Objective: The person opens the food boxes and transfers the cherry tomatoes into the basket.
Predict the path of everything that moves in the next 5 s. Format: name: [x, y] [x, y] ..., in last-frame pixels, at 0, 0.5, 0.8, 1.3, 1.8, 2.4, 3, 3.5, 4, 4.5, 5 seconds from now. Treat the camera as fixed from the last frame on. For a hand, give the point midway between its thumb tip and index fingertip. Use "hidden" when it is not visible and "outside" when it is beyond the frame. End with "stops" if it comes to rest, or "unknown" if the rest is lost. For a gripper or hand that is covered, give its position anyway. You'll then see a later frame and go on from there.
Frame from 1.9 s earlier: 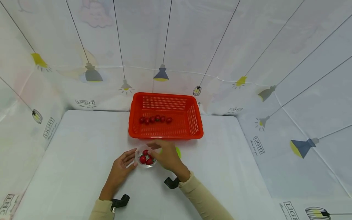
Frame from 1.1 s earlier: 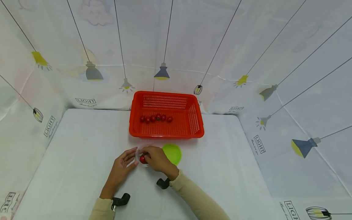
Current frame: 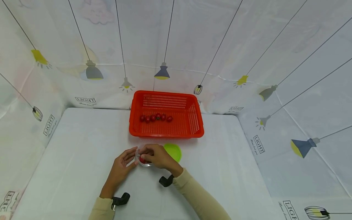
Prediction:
red cherry tomato: [143, 160] [146, 158] [149, 156] [150, 148] [159, 136] [171, 118] [172, 113] [173, 111] [174, 113] [175, 118] [174, 118]
right hand: [145, 155] [148, 158] [150, 155] [153, 148] [162, 134] [173, 116] [175, 111] [176, 110] [178, 113] [177, 116] [177, 117]

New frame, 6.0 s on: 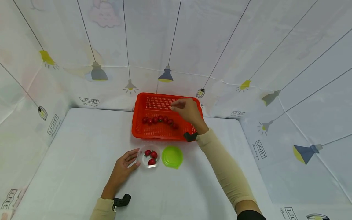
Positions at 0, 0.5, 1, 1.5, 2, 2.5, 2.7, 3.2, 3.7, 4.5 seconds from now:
right hand: [176, 107] [167, 129] [162, 142] [154, 149] [150, 154] [148, 157] [148, 157] [147, 157] [149, 155] [155, 148]

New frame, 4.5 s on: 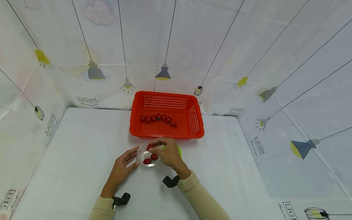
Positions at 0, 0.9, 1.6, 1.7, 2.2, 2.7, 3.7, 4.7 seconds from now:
red cherry tomato: [150, 147] [156, 123] [158, 117] [158, 117] [158, 117] [159, 120] stops
right hand: [154, 146] [161, 122] [164, 116] [163, 116] [163, 116] [165, 119] [165, 111] [155, 135]

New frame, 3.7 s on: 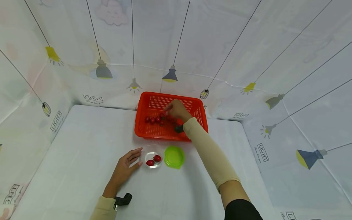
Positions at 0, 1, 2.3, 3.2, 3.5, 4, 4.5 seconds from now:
red cherry tomato: [150, 163] [150, 163] [150, 163] [150, 161] [150, 161] [150, 158] [153, 152]
right hand: [170, 113] [161, 137] [156, 156] [152, 162] [153, 162] [154, 159] [157, 153]

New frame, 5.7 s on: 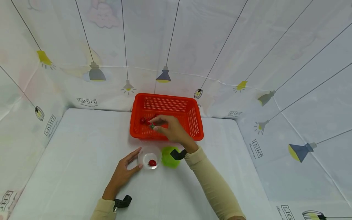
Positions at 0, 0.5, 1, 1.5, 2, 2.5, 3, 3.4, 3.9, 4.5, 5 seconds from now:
red cherry tomato: [152, 125] [155, 119] [157, 117] [158, 117] [163, 121] [161, 123] stops
right hand: [157, 127] [160, 119] [162, 117] [165, 117] [167, 121] [165, 121] [160, 114] [159, 134] [156, 153] [152, 161] [151, 161]

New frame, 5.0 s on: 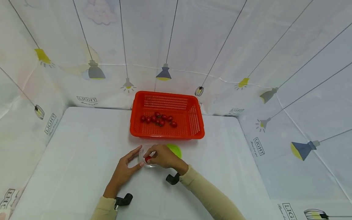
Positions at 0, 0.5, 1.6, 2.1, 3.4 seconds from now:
red cherry tomato: [149, 159] [151, 154] [169, 120] [172, 113] [176, 119]
right hand: [151, 159] [154, 153] [174, 121] [177, 113] [182, 118]

